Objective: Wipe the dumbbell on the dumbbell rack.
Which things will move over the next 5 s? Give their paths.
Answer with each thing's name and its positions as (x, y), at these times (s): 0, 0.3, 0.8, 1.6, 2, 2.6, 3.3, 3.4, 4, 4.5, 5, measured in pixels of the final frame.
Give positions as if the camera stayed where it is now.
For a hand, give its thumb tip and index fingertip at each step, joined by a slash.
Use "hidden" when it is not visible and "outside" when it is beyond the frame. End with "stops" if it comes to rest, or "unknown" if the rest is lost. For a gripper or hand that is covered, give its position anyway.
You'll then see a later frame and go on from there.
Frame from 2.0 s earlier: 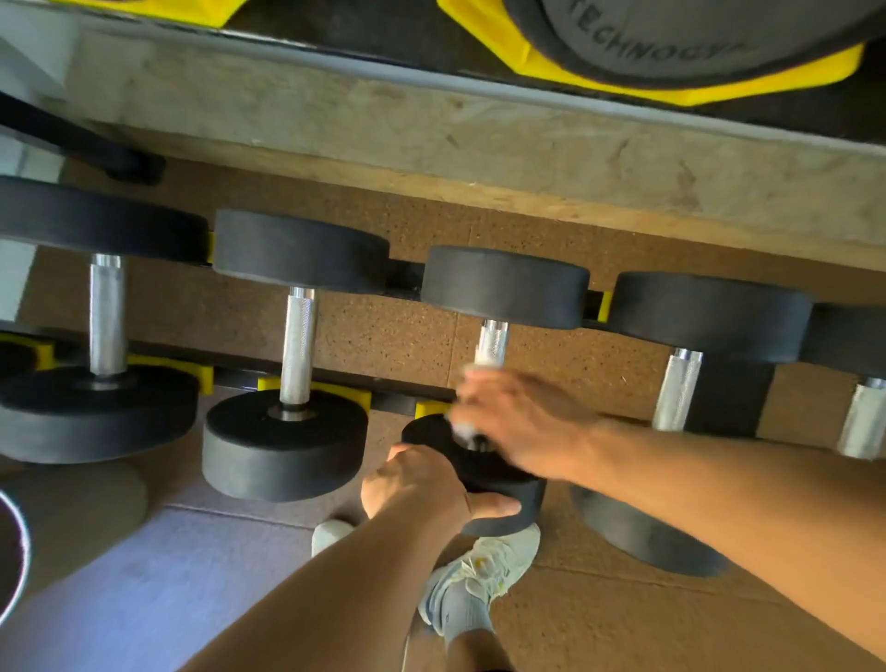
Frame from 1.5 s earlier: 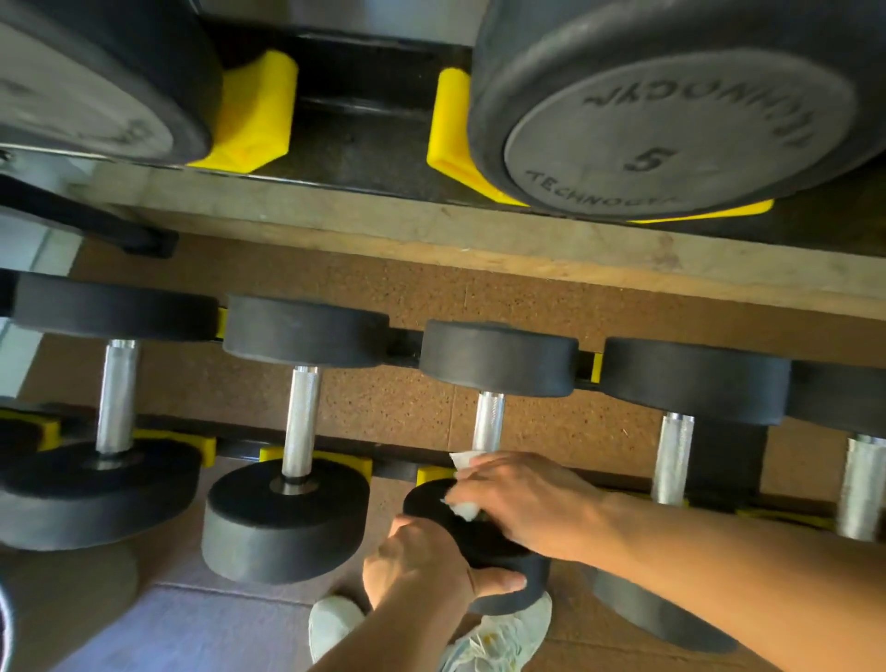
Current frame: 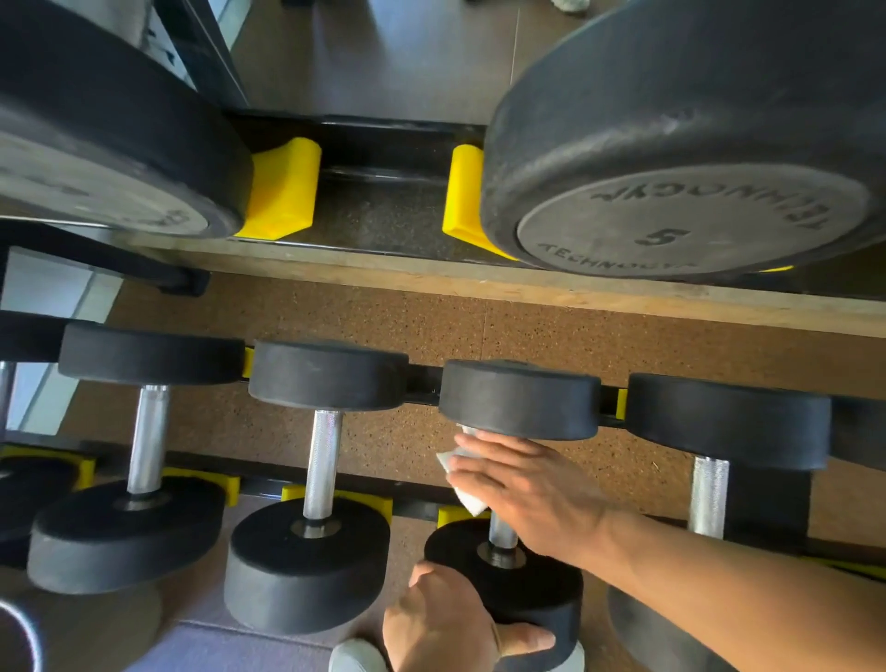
white wet wipe: (464, 478) (477, 473) (497, 474) (517, 549) (364, 518) (193, 516) (266, 461) (306, 472) (307, 466) (308, 482) (293, 519)
small crumpled white wipe: hidden hidden hidden hidden (396, 657) (138, 522) (256, 568) (257, 567) (265, 561) (260, 564) hidden
left hand: (549, 627)/(413, 504) (554, 635)/(433, 573) (550, 635)/(425, 588) (547, 632)/(440, 588) (447, 646)/(420, 590) (184, 508)/(183, 507) (298, 572)/(248, 528) (310, 572)/(235, 536) (317, 576)/(266, 542) (308, 580)/(270, 535) (317, 579)/(234, 548)
right hand: (506, 500)/(458, 478) (502, 509)/(455, 489) (530, 515)/(471, 500) (524, 601)/(526, 566) (363, 493)/(371, 504) (144, 565)/(247, 475) (310, 465)/(263, 446) (320, 466)/(295, 454) (333, 478)/(294, 473) (327, 490)/(292, 485) (310, 530)/(281, 526)

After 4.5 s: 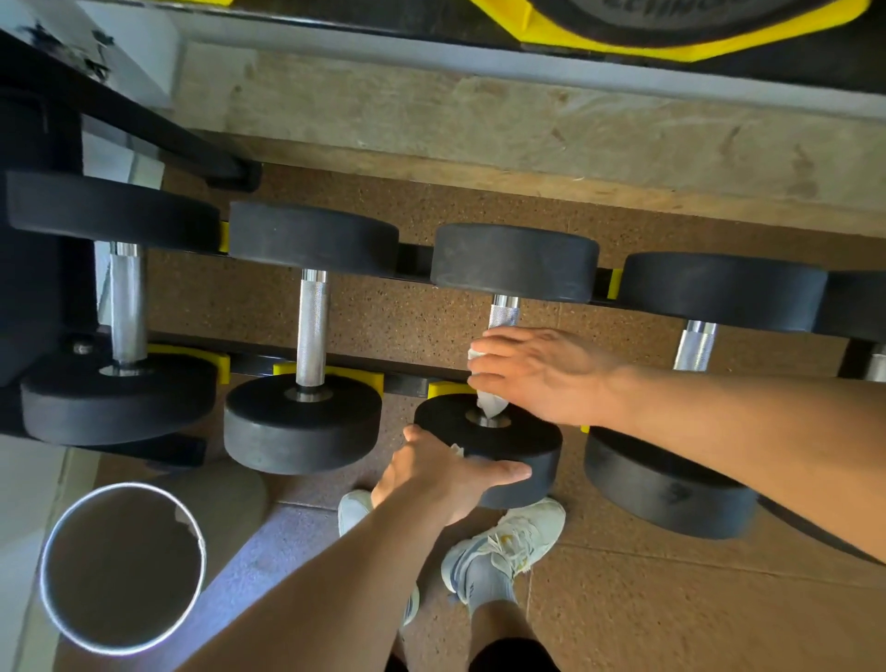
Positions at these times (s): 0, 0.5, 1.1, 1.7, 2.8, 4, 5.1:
white wet wipe: (489, 377) (480, 411) (554, 363) (535, 353) (488, 404) (229, 383) hidden
small crumpled white wipe: (457, 450) hidden hidden hidden hidden (184, 443) hidden
left hand: (542, 463)/(437, 427) (524, 463)/(413, 438) (521, 469)/(409, 433) (519, 468)/(413, 436) (525, 466)/(409, 429) (235, 416)/(221, 408) (325, 451)/(235, 417)
right hand: (513, 384)/(469, 380) (502, 421)/(467, 418) (569, 345)/(563, 331) (539, 357)/(534, 347) (503, 399)/(484, 357) (211, 401)/(217, 391) unknown

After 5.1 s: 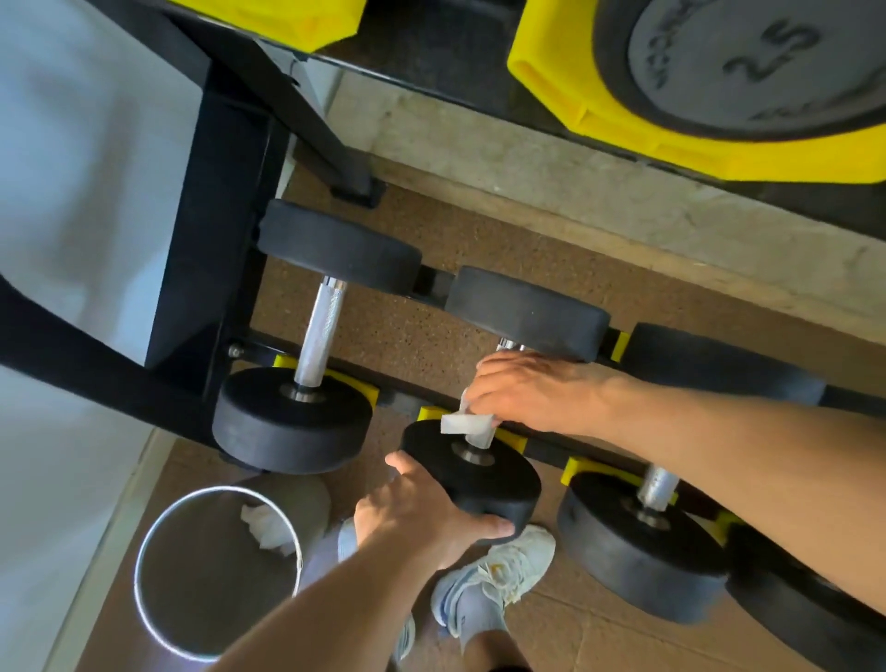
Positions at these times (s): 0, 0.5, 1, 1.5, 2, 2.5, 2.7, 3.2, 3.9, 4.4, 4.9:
white wet wipe: hidden (459, 422) (449, 402) (523, 436) (511, 435) (497, 431) (467, 363) (478, 435) (433, 440) (383, 479) (373, 492)
small crumpled white wipe: hidden hidden hidden hidden hidden hidden hidden (415, 499) (305, 490) (291, 502) (304, 511)
left hand: (511, 527)/(394, 460) (510, 528)/(392, 462) (506, 524)/(390, 454) (507, 524)/(390, 452) (506, 525)/(392, 455) (509, 526)/(388, 453) (507, 527)/(387, 453) (487, 500)/(407, 456) (369, 463)/(371, 452) (369, 491)/(365, 494) (355, 477)/(365, 507)

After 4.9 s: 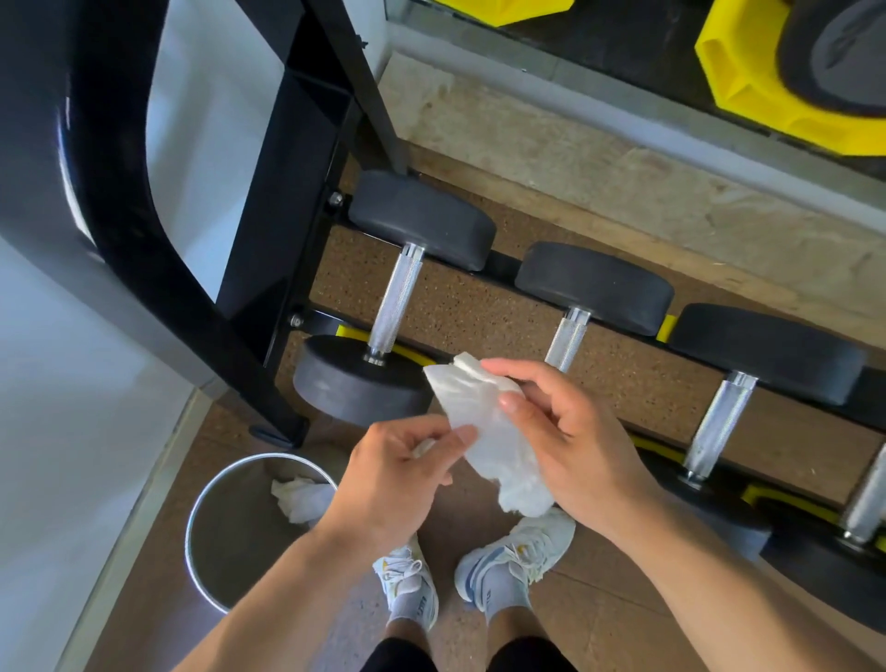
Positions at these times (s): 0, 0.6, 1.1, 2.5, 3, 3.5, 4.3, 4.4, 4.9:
white wet wipe: (491, 430) (457, 448) (413, 295) (363, 357) (392, 350) (407, 357) (383, 295) (367, 324) (413, 296)
small crumpled white wipe: (424, 448) (374, 421) (342, 404) hidden hidden hidden hidden hidden hidden
left hand: (472, 417)/(478, 446) (449, 412)/(458, 454) (389, 400)/(313, 357) (412, 401)/(294, 366) (414, 405)/(292, 368) (413, 408)/(297, 368) (409, 407)/(294, 364) (410, 407)/(295, 368) (410, 399)/(292, 364)
right hand: (507, 392)/(485, 362) (424, 485)/(409, 378) (407, 309)/(407, 300) (367, 368)/(350, 365) (393, 357)/(398, 353) (406, 340)/(408, 356) (397, 297)/(360, 284) (374, 330)/(358, 325) (418, 298)/(420, 301)

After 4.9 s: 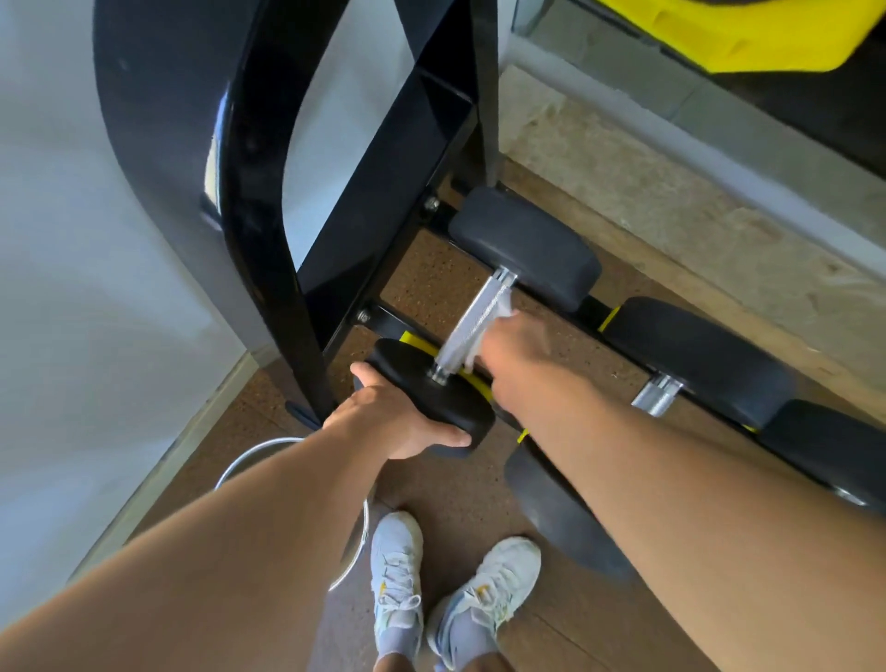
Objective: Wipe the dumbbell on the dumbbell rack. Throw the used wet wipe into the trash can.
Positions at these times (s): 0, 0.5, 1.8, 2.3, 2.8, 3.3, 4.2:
white wet wipe: (491, 321) (445, 275) (474, 350) (487, 359) (441, 295) (403, 363) (298, 537)
small crumpled white wipe: hidden hidden hidden hidden (379, 469) (301, 531) hidden
left hand: (471, 432)/(356, 363) (471, 429)/(365, 365) (470, 433)/(352, 357) (469, 431)/(358, 357) (426, 449)/(343, 382) (300, 479)/(313, 478) (271, 525)/(291, 524)
right hand: (498, 325)/(496, 328) (480, 300)/(445, 274) (479, 347)/(482, 343) (488, 341)/(489, 336) (480, 312)/(439, 278) (418, 350)/(416, 330) (290, 526)/(303, 513)

